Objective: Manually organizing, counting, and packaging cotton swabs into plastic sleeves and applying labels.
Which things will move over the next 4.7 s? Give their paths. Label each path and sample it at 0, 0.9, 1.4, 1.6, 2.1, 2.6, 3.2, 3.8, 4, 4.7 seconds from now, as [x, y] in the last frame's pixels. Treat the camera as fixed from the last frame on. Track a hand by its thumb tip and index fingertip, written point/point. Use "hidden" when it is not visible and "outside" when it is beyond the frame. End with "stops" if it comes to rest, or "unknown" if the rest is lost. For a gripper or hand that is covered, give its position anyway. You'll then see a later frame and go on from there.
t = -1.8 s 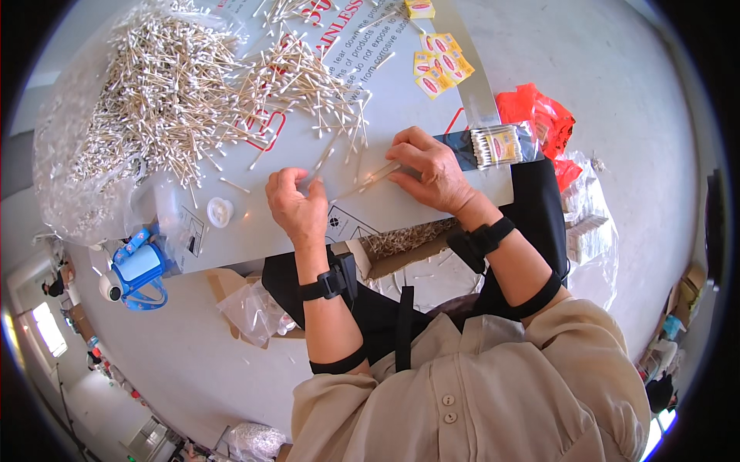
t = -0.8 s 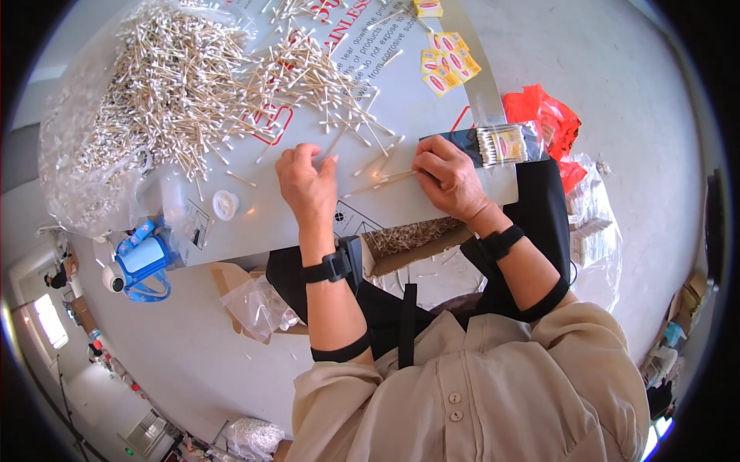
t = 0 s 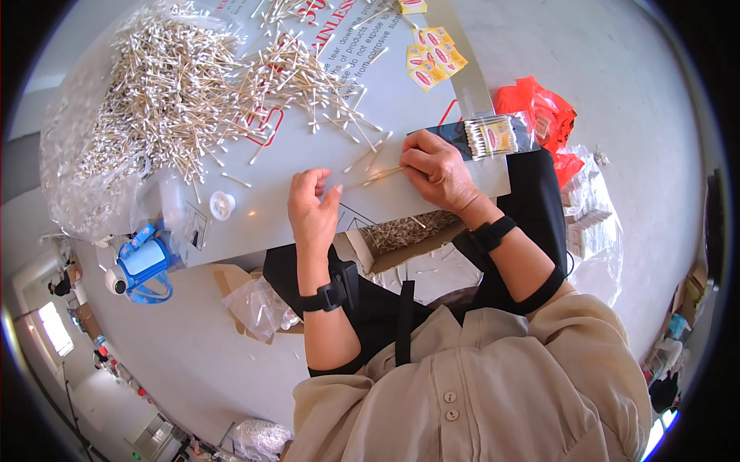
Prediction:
row of wooden cotton swabs: [383, 173] [387, 172] [384, 170] [384, 170] [384, 170] [384, 170] [384, 170] [380, 165] [388, 154] [395, 142]
left hand: [342, 186]/[336, 178] [343, 167]/[328, 146] [335, 134]/[334, 122] [344, 143]/[341, 136] [348, 140]/[341, 124] [317, 120]/[320, 95] [317, 125]/[314, 117] [345, 121]/[342, 116] [367, 129]/[365, 121] [393, 144]/[368, 111]
right hand: [411, 168]/[410, 166] [412, 154]/[408, 125] [391, 124]/[394, 120] [407, 138]/[410, 137] [392, 154]/[393, 146] [349, 98]/[353, 84] [373, 103]/[374, 97] [380, 137]/[377, 130] [418, 124]/[412, 114] [421, 130]/[421, 120]

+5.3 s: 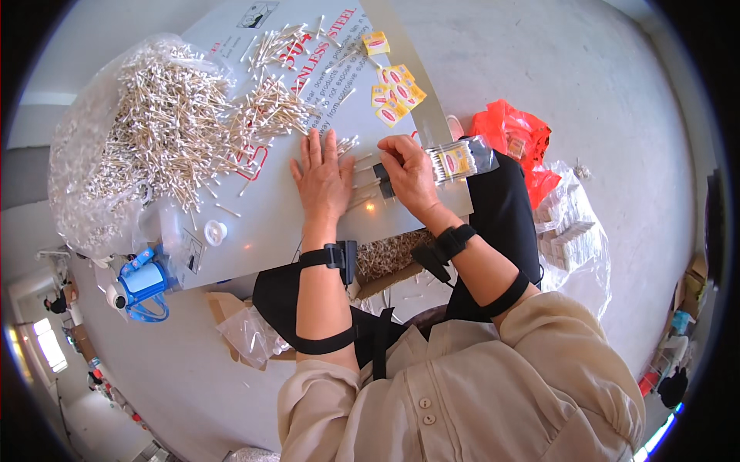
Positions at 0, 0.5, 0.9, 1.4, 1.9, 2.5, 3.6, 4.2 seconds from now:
left hand: [350, 159]/[328, 132] [328, 145]/[325, 143] [330, 160]/[330, 154] [326, 168]/[307, 151] [341, 169]/[341, 162] [334, 154]/[333, 150] [325, 166]/[311, 147] [316, 161]/[310, 140]
right hand: [383, 156]/[383, 148] [376, 149]/[376, 143] [369, 134]/[364, 126] [366, 143]/[360, 127] [384, 136]/[372, 127] unknown

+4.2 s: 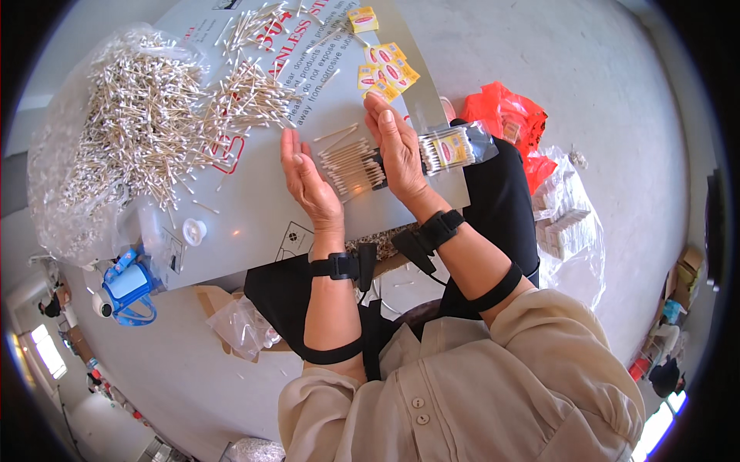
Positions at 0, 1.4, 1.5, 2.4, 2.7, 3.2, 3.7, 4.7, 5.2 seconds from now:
left hand: [296, 151]/[290, 127] [356, 183]/[347, 156] [351, 173]/[348, 161] [335, 169]/[332, 166] [333, 178]/[332, 166] [318, 148]/[321, 129] [301, 151]/[290, 126] [364, 175]/[332, 133] [297, 160]/[285, 132]
right hand: [380, 112]/[365, 97] [403, 151]/[393, 147] [399, 155]/[393, 155] [390, 163]/[386, 168] [392, 161]/[387, 167] [395, 160]/[389, 164] [373, 125]/[367, 103] [388, 121]/[371, 106] [381, 126]/[367, 110]

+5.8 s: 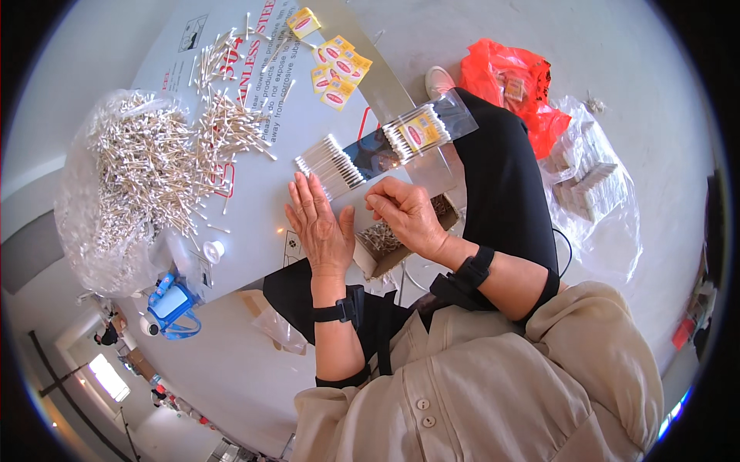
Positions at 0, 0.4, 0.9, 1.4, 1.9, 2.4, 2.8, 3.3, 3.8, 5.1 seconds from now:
left hand: [356, 204]/[309, 175] [320, 189]/[310, 177] [322, 175]/[319, 171] [322, 195]/[317, 197] [325, 216]/[315, 205] [306, 167]/[304, 142] [296, 181]/[280, 160] unknown
right hand: [370, 197]/[370, 202] [368, 199]/[368, 202] [366, 199]/[367, 200] [366, 195]/[366, 198] [381, 179]/[379, 186] [368, 211]/[370, 211] [368, 183]/[364, 171] [336, 147]/[328, 123] [334, 123]/[325, 112] [376, 175]/[377, 174]

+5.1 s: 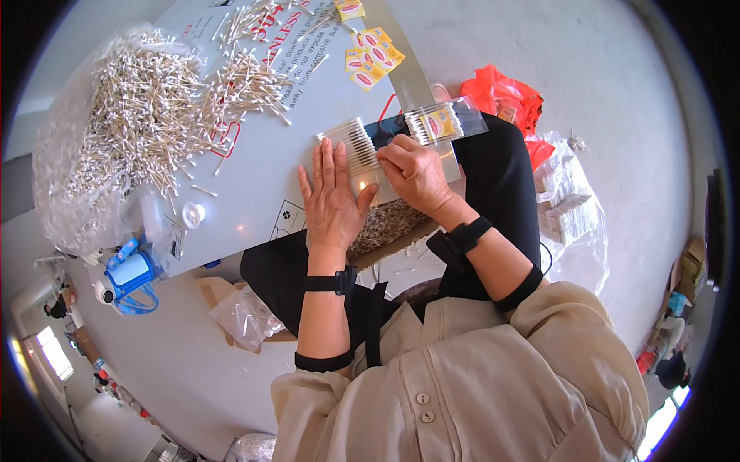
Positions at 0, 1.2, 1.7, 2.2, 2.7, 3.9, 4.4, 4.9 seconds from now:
row of wooden cotton swabs: [350, 148] [352, 149] [352, 149] [352, 150] [352, 150] [358, 159] [357, 159] [371, 143]
right hand: [384, 159]/[385, 158] [381, 159]/[381, 150] [378, 157]/[377, 147] [375, 153]/[375, 139] [376, 150]/[374, 139] [350, 114]/[350, 108] [383, 174]/[360, 150] [398, 160]/[380, 136]

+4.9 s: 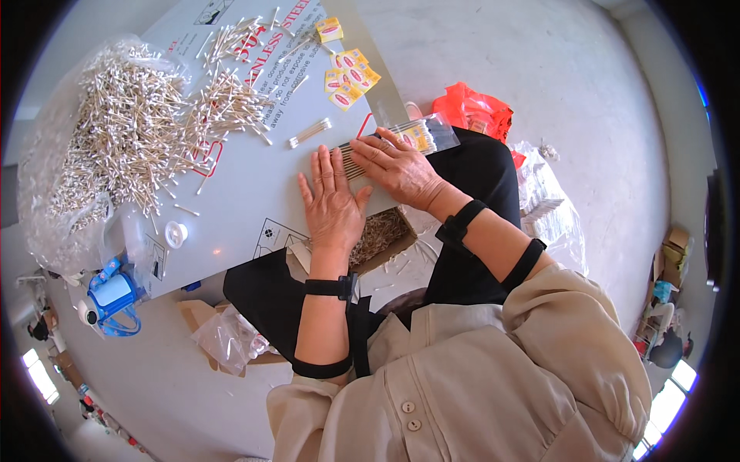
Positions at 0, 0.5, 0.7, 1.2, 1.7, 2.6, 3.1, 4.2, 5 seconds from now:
row of wooden cotton swabs: [348, 162] [362, 154] [367, 154] [380, 152] [380, 149] [397, 145] [406, 142] stops
small bundle of a few cotton swabs: [310, 132] [310, 132] [310, 132] [310, 132] [310, 132] [310, 132] [314, 167] [326, 178] [320, 181]
pinch of loose cotton swabs: hidden hidden hidden hidden hidden hidden [255, 132] [302, 158] [285, 144]
right hand: [375, 177]/[357, 155] [396, 166]/[402, 119] unknown

